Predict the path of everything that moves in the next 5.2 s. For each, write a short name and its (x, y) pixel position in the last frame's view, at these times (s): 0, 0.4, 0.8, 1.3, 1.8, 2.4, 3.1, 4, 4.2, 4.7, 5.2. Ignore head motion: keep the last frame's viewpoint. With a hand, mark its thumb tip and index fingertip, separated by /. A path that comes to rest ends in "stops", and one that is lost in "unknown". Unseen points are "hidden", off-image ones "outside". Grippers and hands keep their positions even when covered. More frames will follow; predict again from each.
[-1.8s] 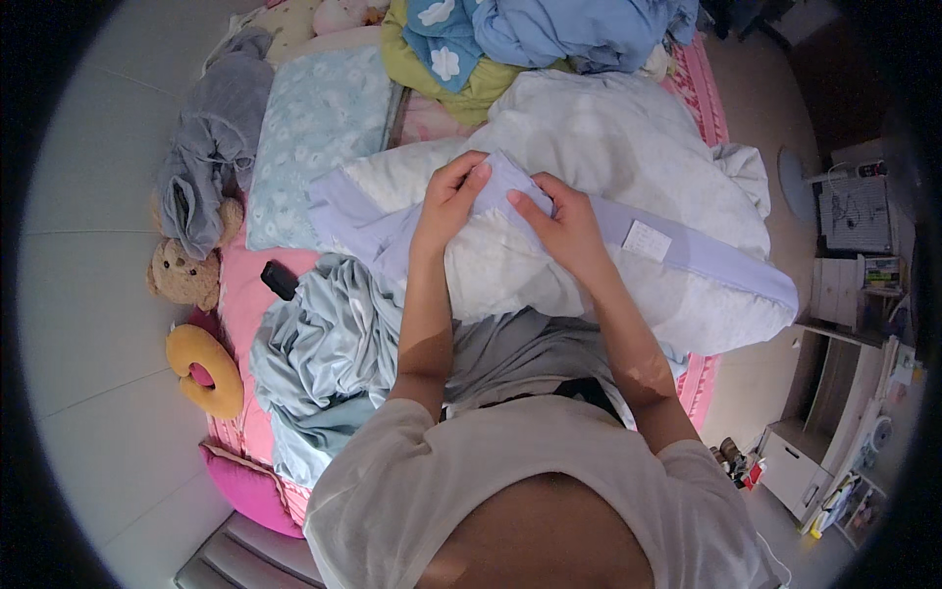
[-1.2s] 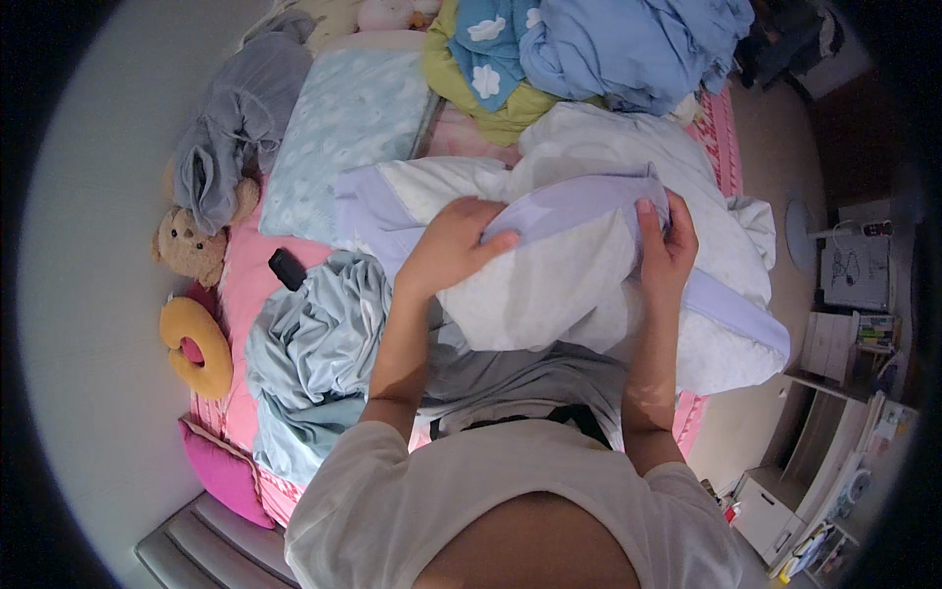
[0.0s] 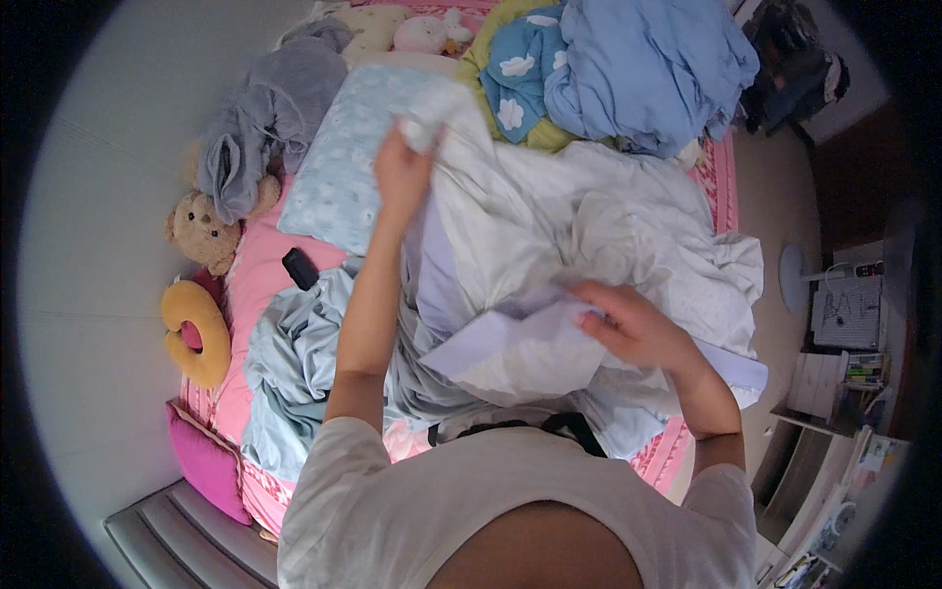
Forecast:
white quilt with lavender trim: (574, 265) (558, 267) (563, 264) (569, 262) (565, 264) (571, 256) (576, 256) (581, 246) (584, 239) (585, 225) (575, 224)
left hand: (441, 134)/(423, 128) (420, 154)/(408, 132) (504, 214)/(510, 211) (498, 203)/(494, 193) (515, 243)/(508, 228) (520, 221)/(507, 211) (469, 226)/(471, 205) (509, 204)/(510, 186) (513, 213)/(522, 193) (512, 142)/(517, 147) (489, 142)/(482, 132)
right hand: (580, 324)/(565, 298) (526, 292)/(512, 268) (528, 209)/(524, 193) (599, 255)/(601, 213) (608, 188)/(608, 168) (703, 183)/(711, 170) (621, 233)/(614, 199) (760, 186)/(756, 170) (784, 198)/(783, 188) (675, 188)/(667, 162) (665, 173)/(671, 153)

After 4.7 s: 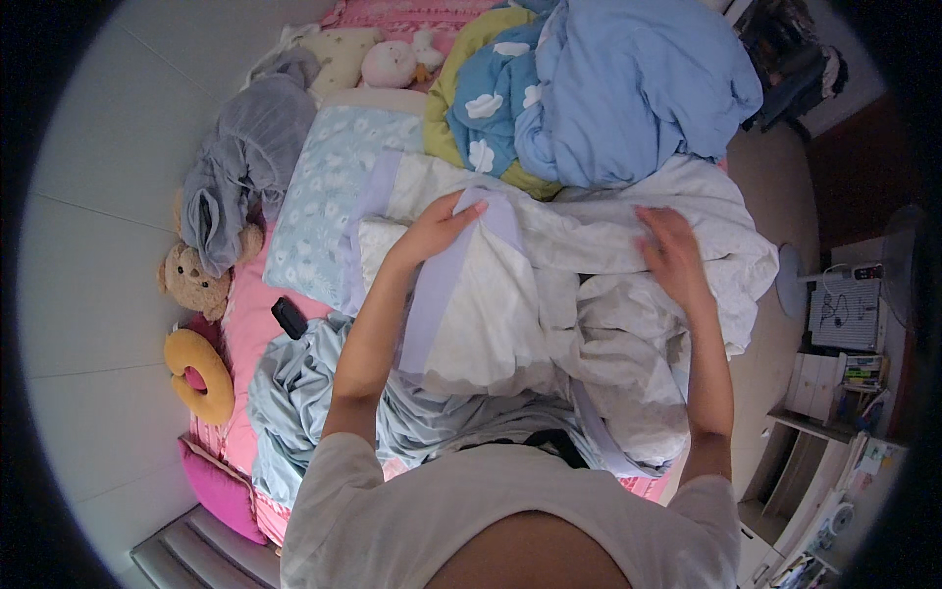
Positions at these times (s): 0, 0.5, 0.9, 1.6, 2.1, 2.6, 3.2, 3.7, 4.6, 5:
white quilt with lavender trim: (556, 292) (551, 279) (555, 278) (565, 272) (560, 260) (549, 262) (549, 264) (539, 269) (530, 269) (535, 260)
left hand: (479, 206)/(487, 207) (463, 187)/(457, 175) (427, 192)/(417, 186) (386, 177)/(381, 156) (479, 236)/(474, 226) (472, 222)/(471, 225) (474, 227)/(475, 226) (502, 255)/(499, 254) (412, 209)/(387, 202) (375, 144)/(358, 138)
right hand: (656, 244)/(649, 217) (647, 223)/(655, 199) (713, 256)/(717, 232) (765, 231)/(764, 226) (525, 302)/(519, 257) (513, 304)/(510, 267) (513, 307)/(508, 277) (509, 283)/(528, 237) (525, 271)/(534, 254) (533, 222)/(541, 205)

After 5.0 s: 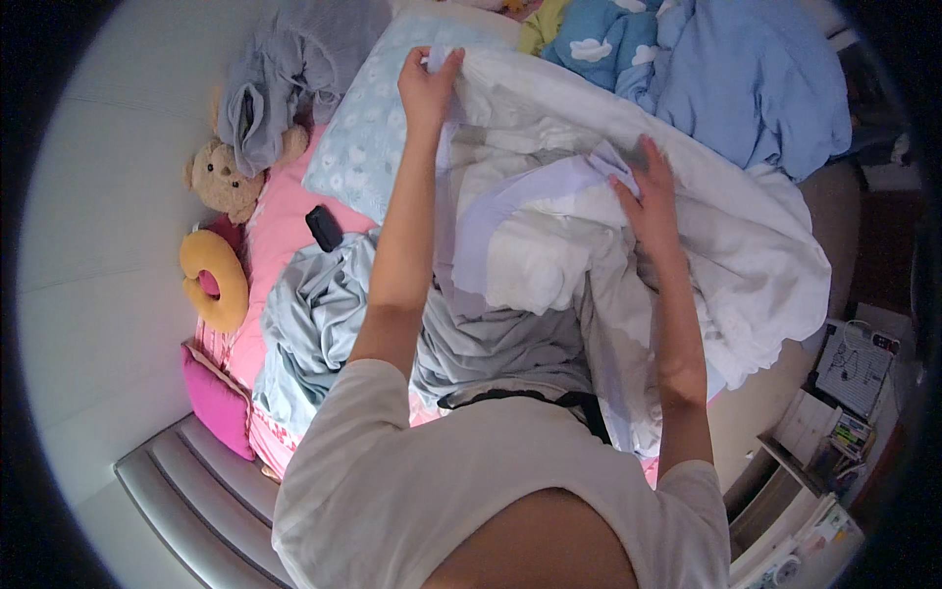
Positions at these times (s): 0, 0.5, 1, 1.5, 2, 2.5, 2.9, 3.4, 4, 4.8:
white quilt with lavender trim: (611, 221) (614, 206) (611, 192) (598, 189) (624, 239) (668, 283) (670, 262) (693, 254) (693, 244) (696, 225)
left hand: (461, 60)/(441, 51) (503, 66)/(493, 67) outside/(533, 4) (479, 32)/(468, 13) (537, 229)/(536, 196) (582, 249)/(588, 208) (562, 183)/(561, 145) (545, 87)/(548, 81) (577, 10)/outside outside
right hand: (617, 181)/(627, 167) (644, 141)/(654, 132) (640, 144)/(650, 134) (656, 136)/(668, 120) (744, 196)/(741, 179) (852, 298)/(847, 278) (857, 355)/(853, 331) (840, 419)/(835, 405) (800, 400)/(792, 395) (811, 399)/(805, 383)

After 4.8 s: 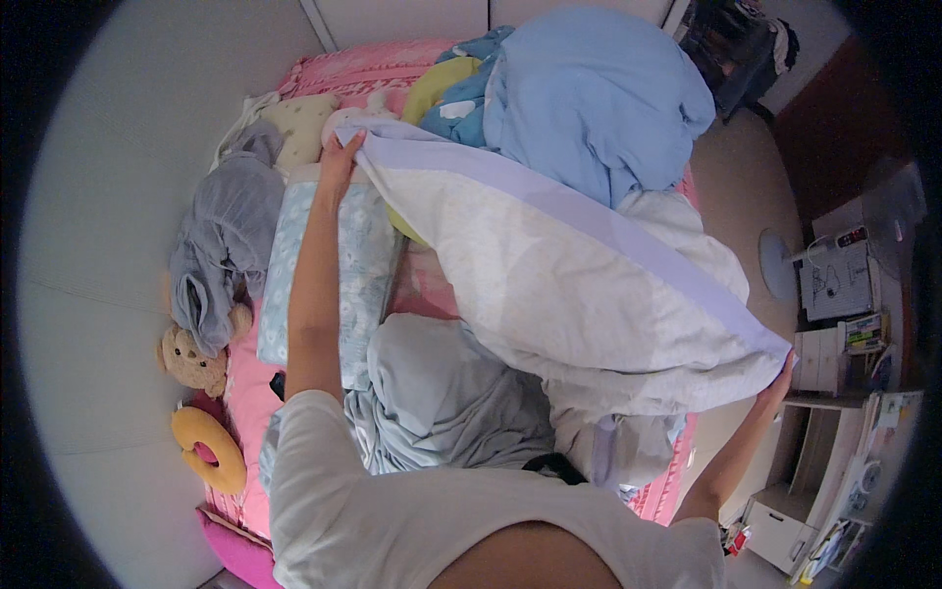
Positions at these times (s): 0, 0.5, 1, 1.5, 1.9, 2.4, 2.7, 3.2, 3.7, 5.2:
white quilt with lavender trim: (589, 280) (592, 291) (588, 283) (588, 288) (589, 287) (584, 292) (590, 303) (609, 319) (500, 357) (488, 326)
left hand: (358, 130)/(358, 124) (349, 109)/(357, 107) (356, 119)/(363, 121) (338, 103)/(339, 111) (336, 87)/(345, 93) (376, 97)/(370, 96) (591, 226)/(604, 198) (633, 300)/(618, 281) (368, 441)/(364, 435) (336, 270)/(322, 262)
right hand: (791, 352)/(779, 341) (813, 366)/(805, 357) (795, 370)/(788, 364) (796, 380)/(787, 370) (796, 382)/(783, 373) (780, 382)/(769, 375) (795, 380)/(783, 370) (827, 377)/(822, 364) (599, 195)/(589, 192) (497, 212)/(508, 217)

